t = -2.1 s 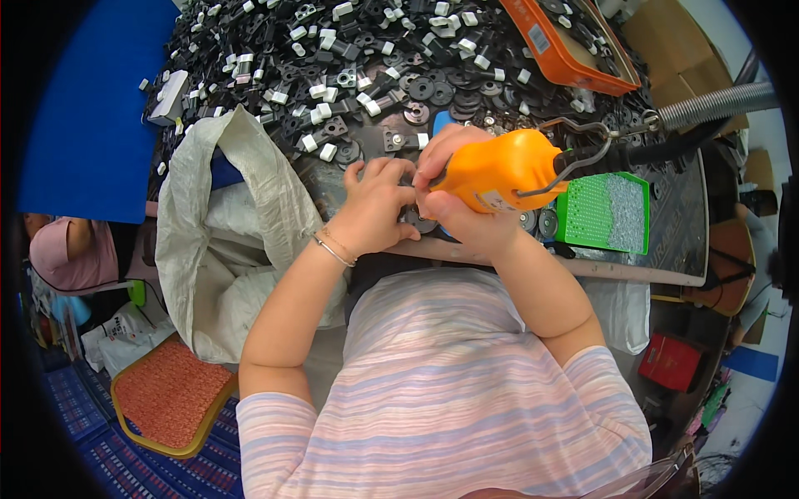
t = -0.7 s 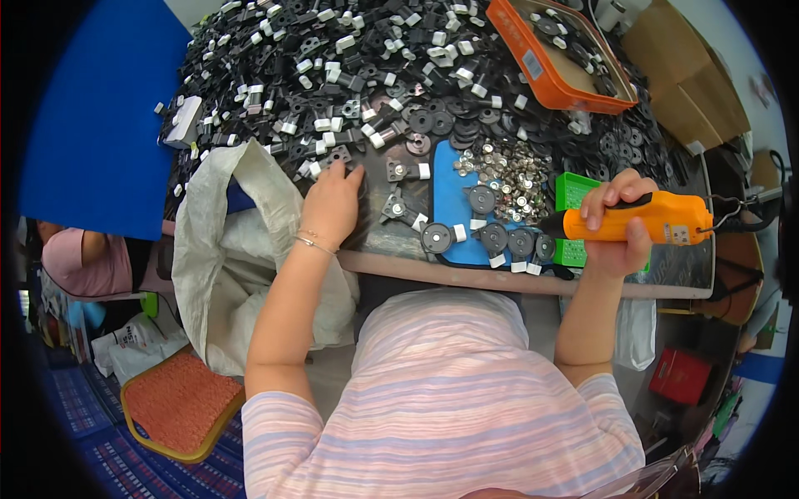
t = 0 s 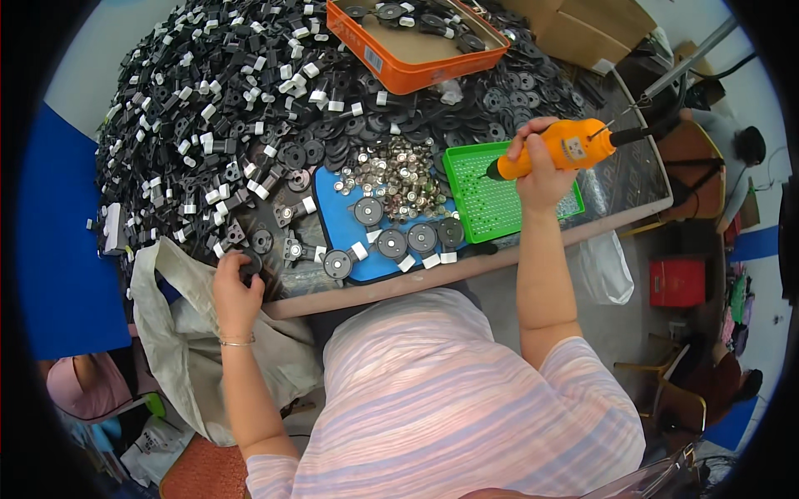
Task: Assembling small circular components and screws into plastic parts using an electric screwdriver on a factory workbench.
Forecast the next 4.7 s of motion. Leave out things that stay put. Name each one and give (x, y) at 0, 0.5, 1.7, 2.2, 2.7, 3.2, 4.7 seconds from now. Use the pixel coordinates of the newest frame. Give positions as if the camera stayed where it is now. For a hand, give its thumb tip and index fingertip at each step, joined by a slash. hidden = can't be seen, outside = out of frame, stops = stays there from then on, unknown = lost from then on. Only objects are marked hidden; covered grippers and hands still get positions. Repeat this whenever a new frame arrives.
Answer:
orange electric screwdriver: (557, 148) (557, 150) (563, 161) (469, 178) (457, 184) (424, 191) (307, 183)
black plastic disc: (250, 266) (253, 271) (259, 271) (281, 255) (287, 252) stops
left hand: (250, 277)/(244, 261) (269, 281)/(242, 264) (280, 276)/(256, 254) (308, 253)/(275, 245) (309, 266)/(287, 238) (319, 259)/(292, 242) (315, 261)/(289, 247)
right hand: (523, 133)/(539, 123) (526, 138)/(537, 126) (562, 148)/(558, 126) (452, 184)/(445, 152) (440, 194)/(426, 162) (403, 209)/(391, 174) (266, 223)/(263, 193)

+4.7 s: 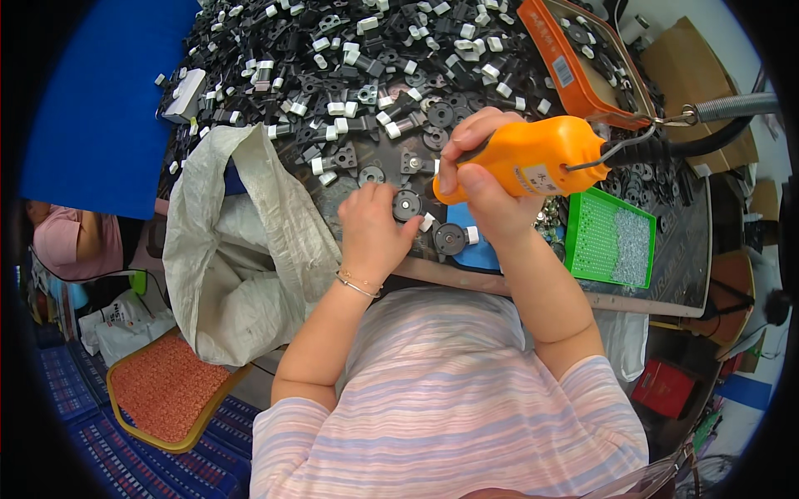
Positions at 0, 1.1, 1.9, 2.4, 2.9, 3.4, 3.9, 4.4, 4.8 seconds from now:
orange electric screwdriver: (522, 160) (512, 138) (672, 242) (677, 266) (670, 273) (665, 270) hidden hidden hidden
black plastic disc: (406, 206) (412, 207) (475, 193) stops
black bracket with white tip: (422, 220) (428, 221) (477, 211) stops
black bracket with white tip: (417, 163) (417, 163) (423, 164) (428, 175) (492, 284) (493, 269) (499, 264) stops
black plastic disc: (436, 137) (436, 137) (436, 137) (436, 137) (436, 137) (436, 137) (429, 153) (422, 169) (403, 191)
left hand: (414, 222)/(397, 197) (423, 220)/(403, 200) (436, 179)/(409, 143) (423, 191)/(415, 130) (465, 295)/(500, 250) (464, 284)/(498, 228) (436, 138)/(447, 134) (403, 169)/(411, 166) (406, 210)/(397, 171)
right hand: (451, 171)/(463, 140) (444, 183)/(442, 141) (674, 241)/(674, 215) (673, 259)/(677, 241) (663, 267)/(669, 247) (660, 265)/(664, 245) unknown

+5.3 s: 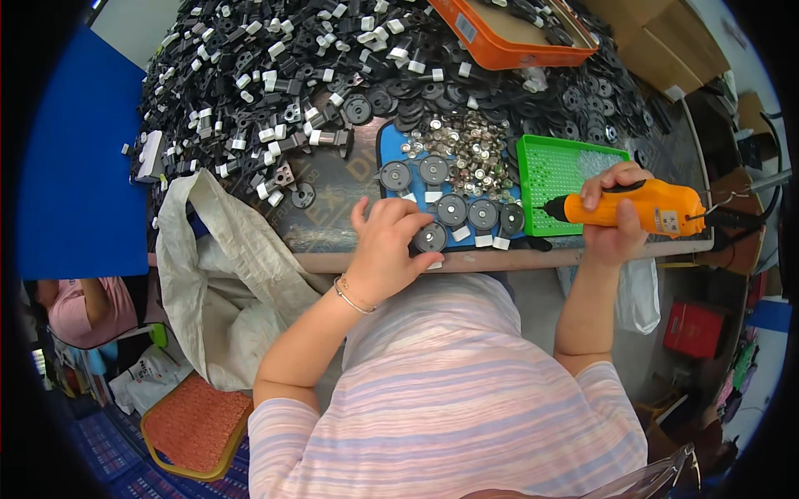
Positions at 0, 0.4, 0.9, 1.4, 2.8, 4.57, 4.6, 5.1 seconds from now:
orange electric screwdriver: (630, 206) (638, 207) (639, 205) (639, 196) (638, 201) (625, 178) (626, 179) (624, 184)
right hand: (623, 204)/(621, 176) (632, 205)/(630, 177) (632, 202)/(629, 175) (620, 186)/(628, 166) (628, 206)/(618, 169) (596, 168)/(602, 153) stops

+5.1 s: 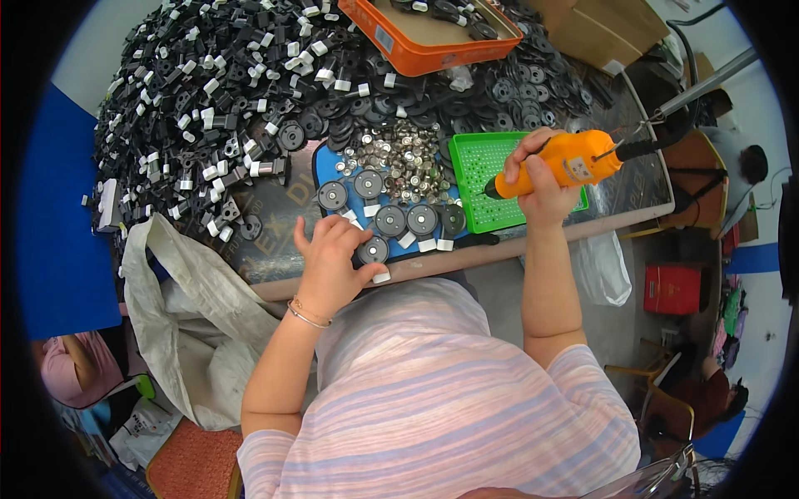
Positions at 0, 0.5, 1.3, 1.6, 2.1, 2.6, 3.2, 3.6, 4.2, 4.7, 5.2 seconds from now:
orange electric screwdriver: (559, 163) (527, 195) (402, 198) (551, 162) (570, 169) (562, 170) (584, 193) (443, 226) (425, 230) (571, 163) (559, 161)
right hand: (522, 157)/(533, 141) (495, 215)/(479, 173) (338, 253)/(341, 215) (528, 172)/(520, 137) (539, 163)/(550, 145) (526, 161)/(539, 145) (583, 202)/(566, 159) (373, 272)/(373, 231) (362, 272)/(362, 245) (541, 156)/(549, 139) (527, 153)/(538, 135)

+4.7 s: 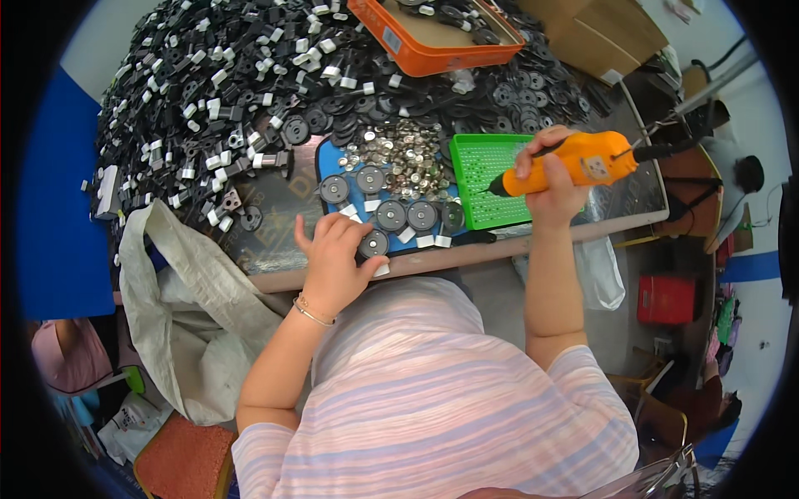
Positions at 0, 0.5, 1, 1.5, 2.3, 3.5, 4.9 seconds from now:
orange electric screwdriver: (568, 163) (557, 162) (576, 161) (390, 169) (525, 146) (559, 152) (362, 200)
left hand: (384, 264)/(370, 231) (379, 262)/(367, 229) (354, 262)/(323, 218) (353, 252)/(332, 223) (355, 252)/(334, 226) (356, 253)/(331, 229) (364, 254)/(346, 224)
right hand: (540, 156)/(548, 140) (526, 153)/(537, 137) (567, 155)/(563, 134) (327, 213)/(331, 180) (524, 162)/(491, 119) (533, 143)/(542, 130) (316, 256)/(313, 217)

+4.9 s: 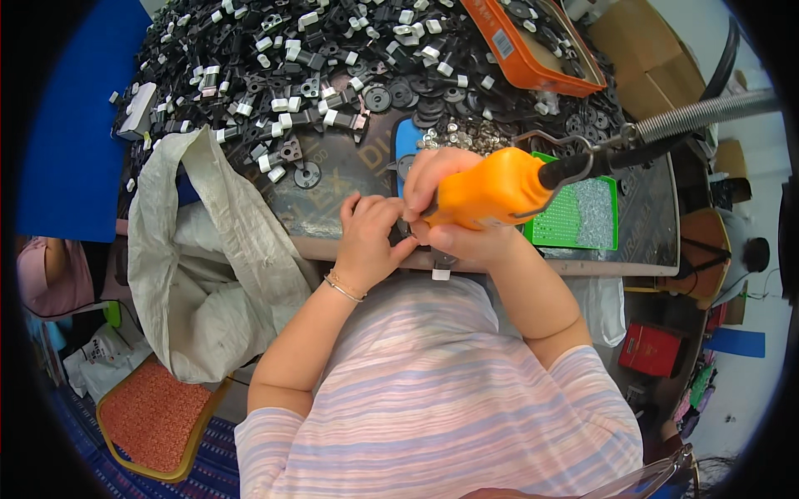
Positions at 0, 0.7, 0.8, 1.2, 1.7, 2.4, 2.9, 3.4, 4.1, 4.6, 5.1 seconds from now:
orange electric screwdriver: (484, 192) (637, 204) (632, 203) (630, 194) (633, 189) (501, 120) (489, 123) (509, 119) (628, 181) (623, 174) (629, 183)
black plastic disc: (406, 167) (402, 173) (408, 182) (410, 185) (411, 184) (421, 184) stops
black bracket with white tip: hidden (413, 193) (417, 201) (419, 204) stops
left hand: (416, 241)/(407, 207) (408, 190)/(397, 160) (412, 199)/(404, 166) (412, 203)/(406, 169) (414, 203)/(408, 169) (427, 203)/(418, 171) stops
right hand: (422, 236)/(419, 194) (622, 189)/(634, 181) (615, 185)/(628, 179) (610, 176)/(620, 167) (616, 173)/(626, 168) (440, 125)/(453, 105) (438, 150)/(443, 119) (457, 153)/(454, 115) (611, 159)/(620, 155) (603, 154)/(615, 149) (623, 175)/(612, 152)

